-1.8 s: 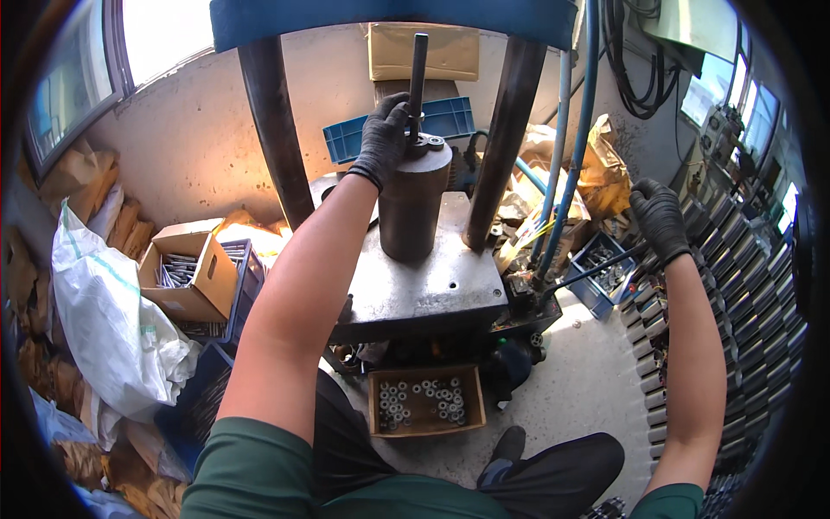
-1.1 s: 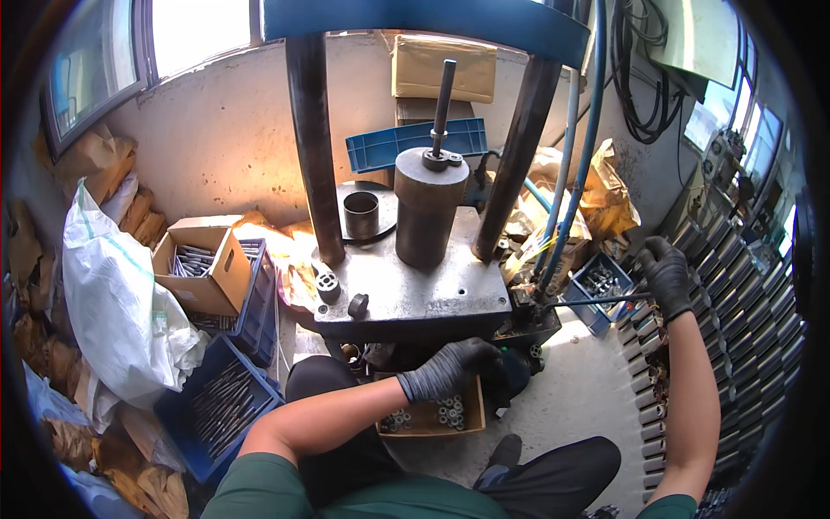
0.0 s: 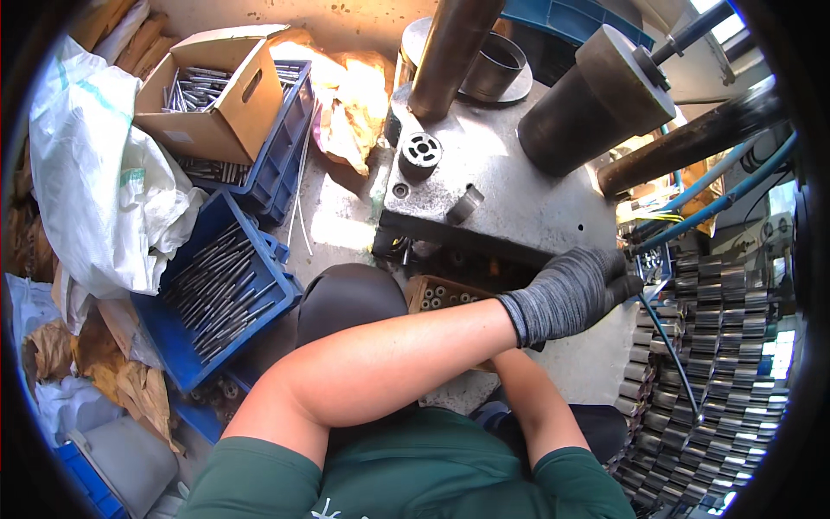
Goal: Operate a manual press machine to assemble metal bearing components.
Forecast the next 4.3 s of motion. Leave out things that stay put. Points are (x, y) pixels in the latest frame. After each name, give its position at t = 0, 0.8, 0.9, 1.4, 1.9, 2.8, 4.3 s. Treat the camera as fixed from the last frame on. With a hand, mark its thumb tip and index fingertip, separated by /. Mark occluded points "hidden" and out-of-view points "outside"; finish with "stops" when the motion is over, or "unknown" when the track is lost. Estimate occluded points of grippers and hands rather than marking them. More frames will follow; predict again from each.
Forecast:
dark steel sleeve tube: (702, 26) (702, 26) (702, 26) (702, 26) (693, 20) (668, 1) (669, 259)
steel shaft with rotor: (651, 64) (651, 64) (651, 64) (651, 64) (635, 60) (624, 58) (597, 309)
small ball bearing: hidden hidden hidden hidden (592, 311) (641, 68) (675, 89)
left hand: (636, 286)/(613, 292) (611, 334)/(597, 328) (609, 330)/(595, 322) (578, 299)/(574, 288) (655, 48)/(638, 28) (649, 44)/(633, 38) (595, 251)/(590, 249)
right hand: (462, 341)/(461, 326) (459, 337)/(456, 322) (463, 339)/(460, 324) (553, 346)/(548, 331) (579, 318)/(584, 303) (626, 71)/(624, 59) (598, 357)/(615, 320)

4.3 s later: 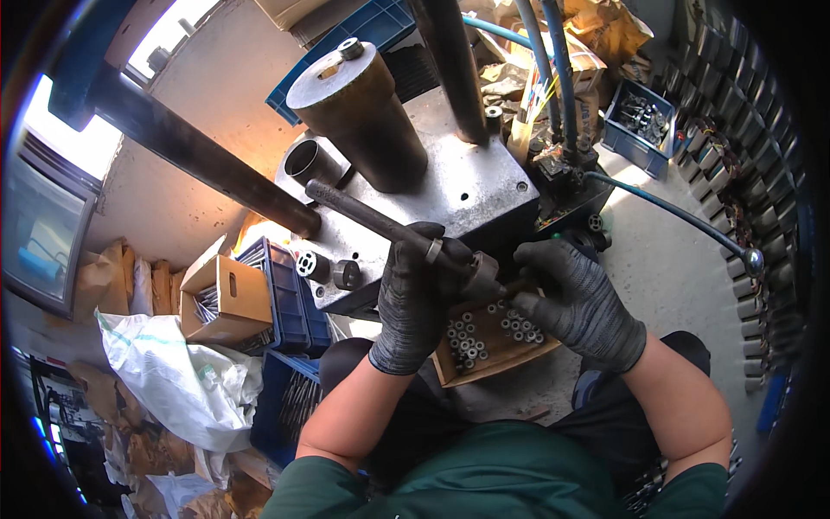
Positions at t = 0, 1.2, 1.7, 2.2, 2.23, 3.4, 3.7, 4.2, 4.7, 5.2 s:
dark steel sleeve tube: (367, 217) (369, 240) (356, 247) (341, 266) (342, 266) (361, 236) (198, 106) (260, 0) outside outside
steel shaft with rotor: (469, 270) (496, 316) (488, 311) (489, 292) (490, 293) (469, 273) (323, 82) (329, 40) (340, 41) (370, 29)
blue press lever with ball knob: (677, 210) (677, 210) (677, 210) (677, 210) (677, 210) (677, 210) (677, 210) (677, 210) (677, 210) (659, 202)
left hand: (392, 244)/(429, 228) (456, 262)/(497, 252) (437, 254)/(496, 251) (426, 253)/(478, 243) (427, 252)/(476, 241) (440, 262)/(458, 239) (299, 86)/(309, 74) (310, 11)/(311, 15) (328, 1)/(329, 8) outside/(354, 2)
right hand: (523, 306)/(521, 255) (560, 291)/(516, 300) (531, 331)/(533, 284) (528, 334)/(550, 262) (527, 334)/(549, 262) (521, 270)/(499, 276) (500, 275)/(488, 272) (477, 291)/(472, 275) (488, 316)/(478, 292) (693, 253)/(692, 219)

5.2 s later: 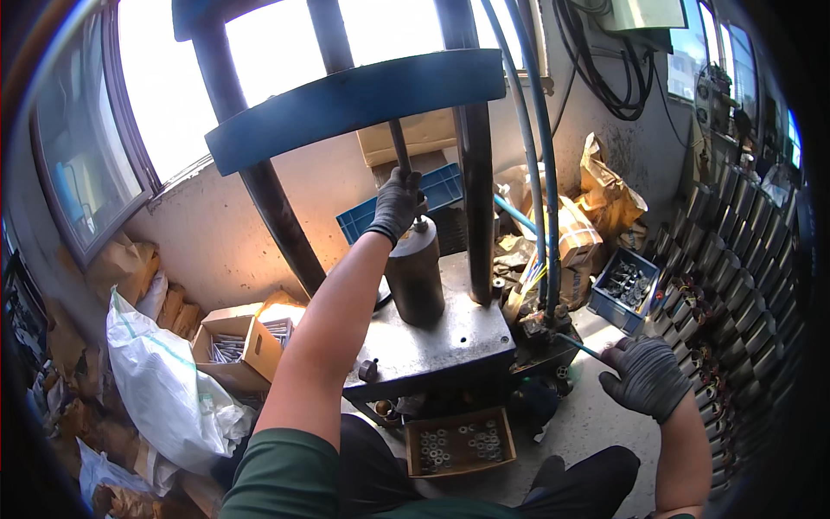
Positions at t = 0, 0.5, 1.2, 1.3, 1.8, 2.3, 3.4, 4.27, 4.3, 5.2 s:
dark steel sleeve tube: (399, 145) (391, 141) (388, 141) (387, 141) (379, 138) (382, 141) (392, 144) (394, 145) (390, 145) (381, 319)
steel shaft with rotor: (416, 204) (407, 201) (404, 205) (404, 205) (396, 204) (395, 205) (407, 207) (408, 208) (404, 208) (434, 377)
blue press lever with ball knob: (586, 349) (583, 368) (581, 341) (583, 319) (573, 363) (573, 358) (583, 361) (584, 327) (584, 321) (585, 320)
small ball bearing: (420, 226) (420, 226) (420, 226) (420, 226) (420, 226) (420, 226) (420, 226) (420, 226) (420, 226) (451, 394)
left hand: (413, 172)/(411, 177) (406, 169)/(401, 172) (403, 170)/(399, 174) (401, 170)/(397, 175) (401, 169)/(397, 174) (404, 170)/(400, 174) (408, 171)/(405, 177) (411, 172)/(407, 177) (409, 172)/(405, 177) (400, 339)/(427, 347)
right hand: (599, 379)/(602, 358) (600, 434)/(606, 428) (612, 336)/(610, 323) (611, 265)/(609, 254) (597, 416)/(596, 406) (598, 409)/(597, 400) (603, 418)/(600, 411) (617, 286)/(618, 276) (612, 274)/(614, 266) (602, 275)/(612, 271)

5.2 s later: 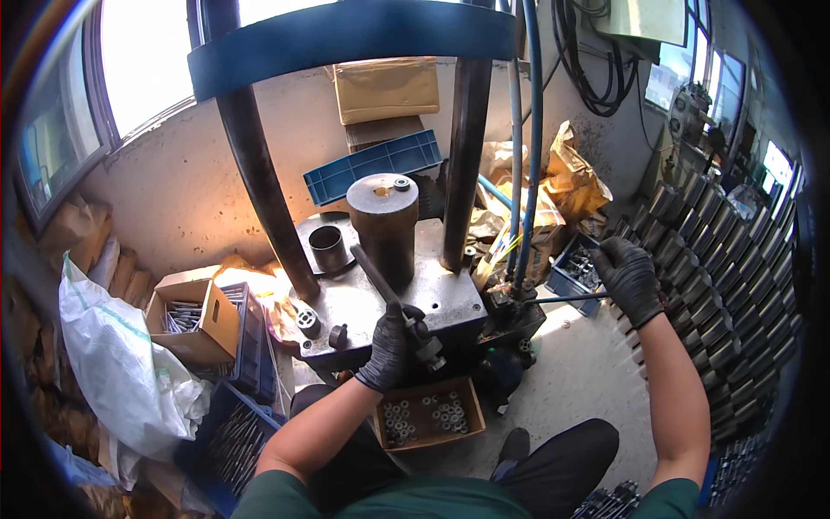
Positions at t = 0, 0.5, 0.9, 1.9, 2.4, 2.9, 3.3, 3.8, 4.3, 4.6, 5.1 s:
dark steel sleeve tube: (376, 278) (377, 298) stops
steel shaft with rotor: (424, 343) (401, 336) (423, 386) (663, 486) hidden outside outside outside hidden hidden hidden
blue press lever with ball knob: (573, 297) (584, 328) (584, 328) (584, 328) (584, 328) (584, 328) (584, 328) (584, 328) (584, 328) (584, 328) hidden
small ball bearing: (437, 362) (412, 351) hidden hidden hidden hidden hidden hidden hidden hidden hidden
left hand: (393, 300)/(418, 311) (384, 304)/(401, 317) (425, 363)/(428, 376) (474, 407)/(488, 392) (470, 410)/(481, 404) (462, 394)/(461, 394) (472, 402)/(464, 403) (473, 400)/(474, 401) (332, 371)/(335, 354) (232, 457)/(233, 454) outside
right hand: (596, 255)/(604, 252) (551, 380)/(553, 365) (466, 388)/(457, 382) (673, 479)/(659, 479) unknown

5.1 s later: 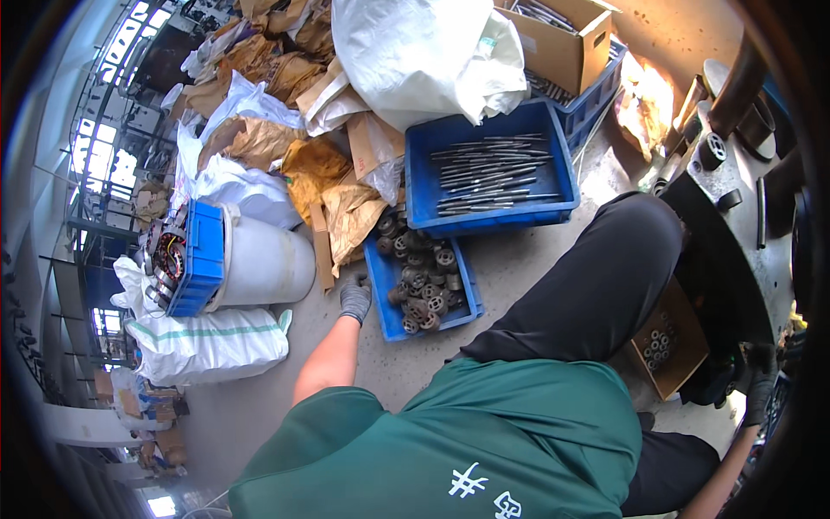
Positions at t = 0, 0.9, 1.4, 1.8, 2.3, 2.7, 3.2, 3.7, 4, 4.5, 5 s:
left hand: (366, 280)/(363, 274) (417, 283)/(424, 274) (423, 274)/(423, 271) (418, 277)/(423, 270) (417, 282)/(423, 270) (419, 285)/(424, 269) (422, 285)/(425, 274) (417, 283)/(422, 275) (418, 283)/(424, 272) (416, 282)/(421, 270) (415, 290)/(418, 268)
right hand: (762, 358)/(765, 346) (740, 369)/(739, 364) (733, 382)/(733, 374) (728, 395)/(728, 388) (720, 408)/(721, 400) (716, 411)/(719, 400) (718, 411)/(719, 403) (711, 409)/(713, 399) (709, 412)/(710, 403) stops

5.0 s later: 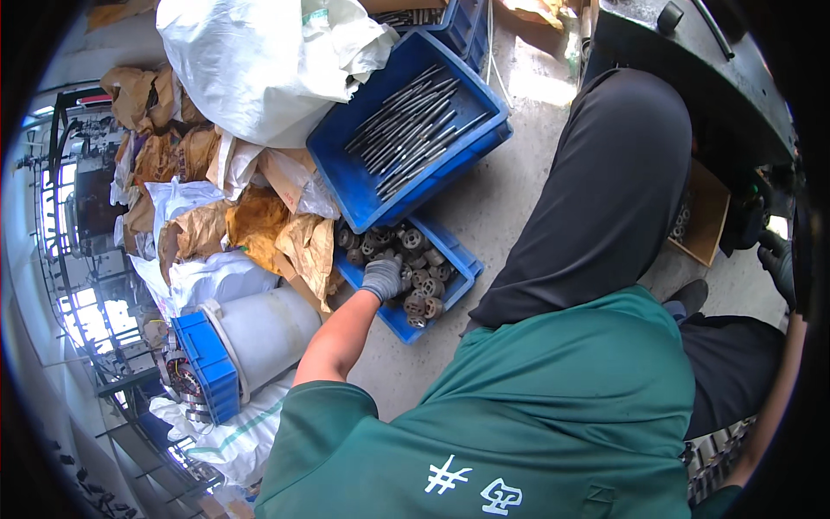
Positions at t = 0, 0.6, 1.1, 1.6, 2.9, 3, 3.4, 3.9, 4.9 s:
cylindrical rotor core with holes: hidden hidden hidden (368, 267) (795, 211) (790, 212) (784, 206) (778, 192) (752, 161)
left hand: (408, 280)/(399, 259) (409, 266)/(402, 271) (401, 271)/(384, 275) (383, 271)/(363, 261) (793, 203)/(787, 166) (788, 212)/(783, 179) (794, 206)/(778, 199) (774, 214)/(780, 170) (760, 189)/(756, 162)
right hand: (763, 258)/(759, 242) (765, 252)/(762, 240) (770, 254)/(766, 239) (781, 221)/(769, 206) unknown

